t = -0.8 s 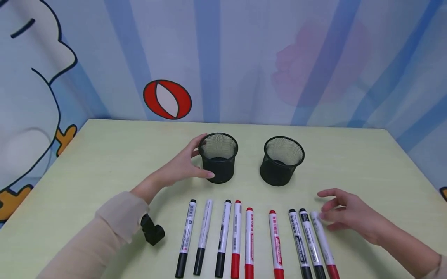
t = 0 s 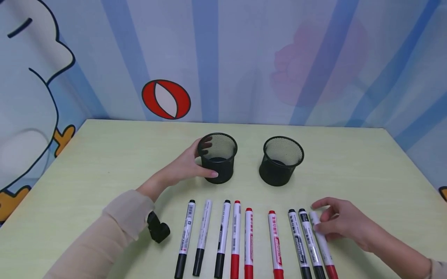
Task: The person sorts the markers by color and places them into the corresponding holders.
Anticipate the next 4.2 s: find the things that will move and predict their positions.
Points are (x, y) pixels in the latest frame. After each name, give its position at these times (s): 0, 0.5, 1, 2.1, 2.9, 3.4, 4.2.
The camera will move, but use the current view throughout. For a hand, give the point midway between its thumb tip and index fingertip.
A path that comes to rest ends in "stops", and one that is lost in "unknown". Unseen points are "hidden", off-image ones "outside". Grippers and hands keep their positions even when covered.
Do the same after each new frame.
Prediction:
white marker with red cap: (323, 246) (324, 246) (327, 245) (333, 209) (326, 189) (319, 179) (307, 164)
right hand: (305, 212) (306, 213) (308, 212) (317, 174) (314, 156) (307, 148) (297, 134)

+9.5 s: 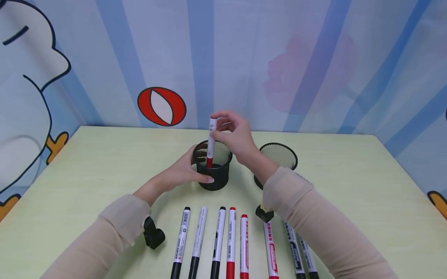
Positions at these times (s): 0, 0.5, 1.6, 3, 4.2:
white marker with red cap: (211, 144) (207, 149) (202, 156) stops
left hand: (211, 158) (211, 158) (210, 158) (211, 158) (198, 165)
right hand: (212, 126) (207, 131) (199, 139) (203, 130) (241, 136)

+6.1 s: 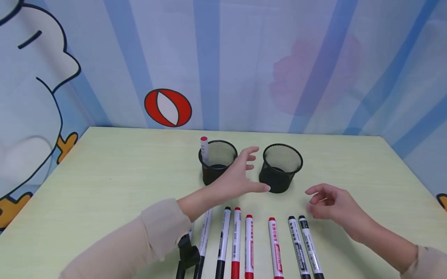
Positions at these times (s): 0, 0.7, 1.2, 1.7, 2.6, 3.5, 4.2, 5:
white marker with black cap: (311, 250) (311, 250) (311, 250) (311, 250) (311, 251) (321, 245) (326, 199) (317, 153)
left hand: (260, 164) (266, 162) (269, 161) (271, 160) stops
right hand: (300, 197) (300, 207) (299, 211) (297, 214) (296, 217) (303, 208) (315, 165) (311, 126)

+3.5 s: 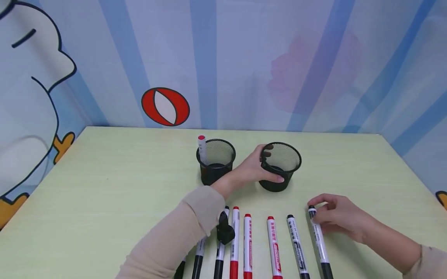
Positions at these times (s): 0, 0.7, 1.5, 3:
white marker with black cap: (320, 243) (324, 197) (315, 151) (293, 129)
right hand: (302, 207) (314, 164) (310, 124) (291, 107)

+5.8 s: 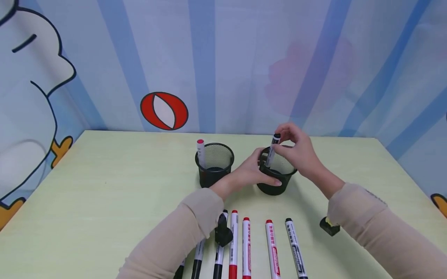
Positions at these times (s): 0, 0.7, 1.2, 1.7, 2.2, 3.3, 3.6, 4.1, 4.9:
white marker with black cap: (271, 156) (272, 155) (285, 159) (285, 164) stops
right hand: (270, 139) (272, 136) (284, 136) (302, 133) (315, 140) (294, 185) (290, 194) (287, 208) (282, 216)

